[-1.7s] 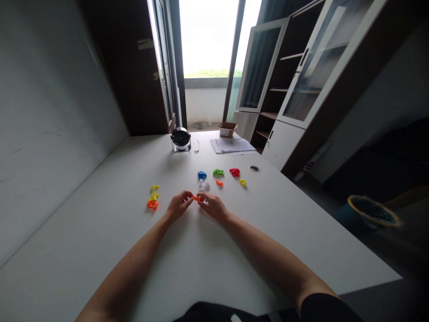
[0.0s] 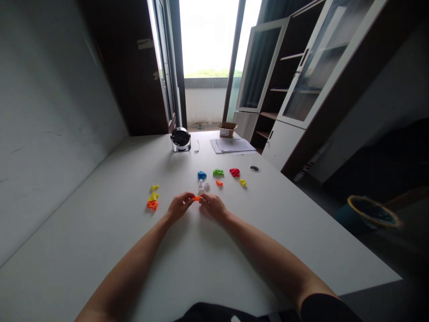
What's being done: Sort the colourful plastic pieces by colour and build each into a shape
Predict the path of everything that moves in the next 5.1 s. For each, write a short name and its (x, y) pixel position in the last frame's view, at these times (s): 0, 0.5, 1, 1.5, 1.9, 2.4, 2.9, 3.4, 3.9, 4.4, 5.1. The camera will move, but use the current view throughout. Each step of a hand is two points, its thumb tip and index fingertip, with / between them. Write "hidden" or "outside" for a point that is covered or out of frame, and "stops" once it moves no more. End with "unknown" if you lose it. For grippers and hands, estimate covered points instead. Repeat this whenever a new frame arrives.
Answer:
orange plastic piece: (197, 199) (197, 199) (197, 199) (198, 197) (200, 195) (226, 178) (222, 180) (221, 182) (219, 183) (221, 183) hidden
left hand: (194, 200)/(195, 198) (193, 200)/(195, 199) (194, 201)/(195, 200) (195, 201)/(195, 201) (194, 201)/(196, 201) (195, 203)/(197, 203) (194, 204)/(198, 203) (194, 204)/(197, 204) (194, 203)/(198, 204) (193, 202)/(197, 203) (177, 196)/(177, 196)
right hand: (201, 199)/(202, 204) (199, 202)/(198, 198) (200, 200)/(199, 196) (200, 199)/(198, 192) (203, 196)/(199, 190) (228, 178)/(227, 174) (222, 179)/(221, 178) (222, 180)/(221, 179) (218, 184)/(219, 180) (220, 184)/(221, 183) (213, 182)/(212, 180)

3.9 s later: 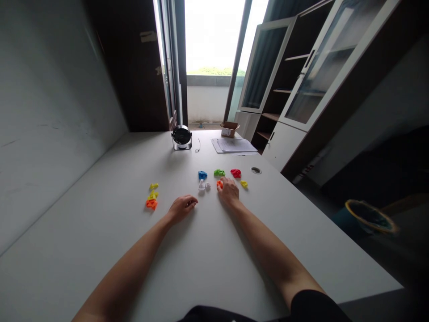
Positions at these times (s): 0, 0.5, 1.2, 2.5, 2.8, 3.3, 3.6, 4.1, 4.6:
yellow plastic piece: (153, 196) (153, 196) (153, 196) (180, 194) (185, 193) (191, 196) stops
left hand: (195, 204)/(198, 204) (193, 203)/(197, 203) (177, 195)/(177, 195) (178, 196)/(181, 190) (183, 197)/(185, 191) (189, 200)/(190, 197) (190, 200)/(190, 197) (191, 200)/(191, 197) (190, 196)/(191, 197)
right hand: (219, 185)/(220, 180) (220, 185)/(222, 183) (214, 183)/(213, 180) (198, 198)/(198, 200) (197, 199)/(195, 197) (197, 198)/(192, 194) (196, 198)/(195, 197) (196, 198)/(195, 196) (196, 200)/(192, 194)

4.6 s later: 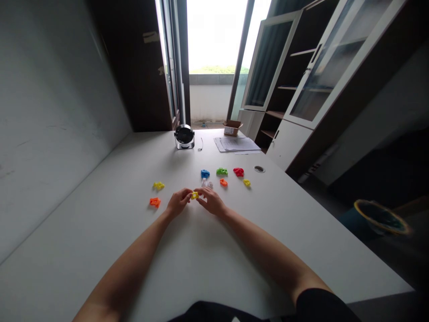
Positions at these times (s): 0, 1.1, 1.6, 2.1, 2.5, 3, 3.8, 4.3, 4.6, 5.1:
yellow plastic piece: (195, 195) (195, 194) (195, 194) (237, 178) (243, 183) stops
left hand: (192, 195)/(193, 195) (193, 195)/(195, 194) (191, 193)/(194, 198) (193, 198)/(196, 199) (194, 199)/(197, 200) (193, 199)/(197, 200) (194, 200)/(197, 200) (188, 196)/(189, 196) (174, 198)/(175, 194) (166, 199)/(170, 192)
right hand: (198, 199)/(195, 192) (198, 196)/(197, 194) (199, 198)/(198, 194) (237, 179)/(241, 178) (241, 185)/(246, 183) (249, 182)/(250, 184) (241, 183)/(241, 177) (229, 176)/(226, 175) (199, 204)/(196, 205) (192, 209)/(189, 210)

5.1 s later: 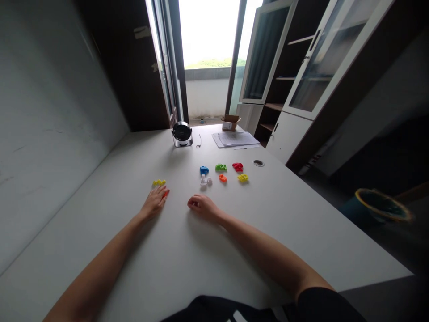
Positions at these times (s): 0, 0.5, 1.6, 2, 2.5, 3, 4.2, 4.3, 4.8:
orange plastic piece: hidden hidden (190, 209) (190, 217) (189, 205) (183, 198) (189, 199) stops
left hand: (167, 197)/(171, 190) (169, 193)/(170, 189) (186, 203)/(189, 202) (189, 213)/(191, 210) (190, 207)/(194, 204) (185, 197)/(180, 199) (189, 202)/(190, 198) (190, 201)/(190, 199) (188, 198)/(191, 195)
right hand: (192, 206)/(190, 207) (193, 207)/(191, 209) (194, 202)/(191, 203) (203, 196)/(200, 198) (201, 197)/(199, 200) (194, 204)/(191, 201) (195, 200)/(192, 198) stops

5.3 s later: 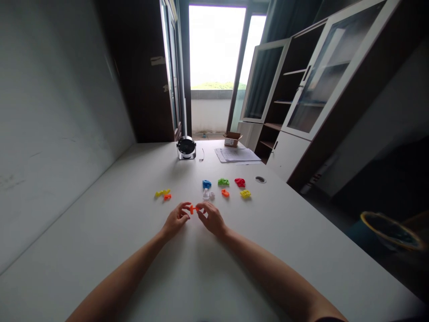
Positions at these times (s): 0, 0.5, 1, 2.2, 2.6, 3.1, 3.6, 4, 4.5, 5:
left hand: (189, 216)/(191, 205) (192, 215)/(193, 208) (192, 213)/(193, 215) (191, 213)/(191, 211) (190, 211)/(190, 214) (190, 210)/(191, 214) (191, 212)/(190, 215) (189, 212)/(190, 214) (192, 215)/(193, 216) (191, 214)/(194, 213)

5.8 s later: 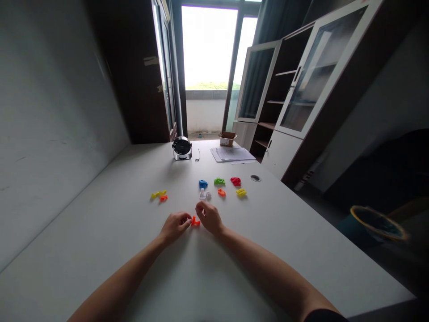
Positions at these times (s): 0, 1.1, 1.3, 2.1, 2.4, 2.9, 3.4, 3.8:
orange plastic piece: (195, 222) (188, 213) (189, 214) (190, 212) (189, 211) (191, 213) (206, 196) (223, 189)
left hand: (191, 220)/(192, 223) (185, 212)/(188, 211) (187, 213)/(188, 206) (186, 212)/(185, 213) (188, 214)/(185, 216) (189, 215)/(187, 216) stops
right hand: (199, 209)/(198, 212) (193, 215)/(192, 213) (191, 217)/(191, 214) (193, 213)/(193, 211) (193, 214)/(194, 210) (194, 216)/(192, 211) (207, 201)/(206, 195) (225, 192)/(225, 188)

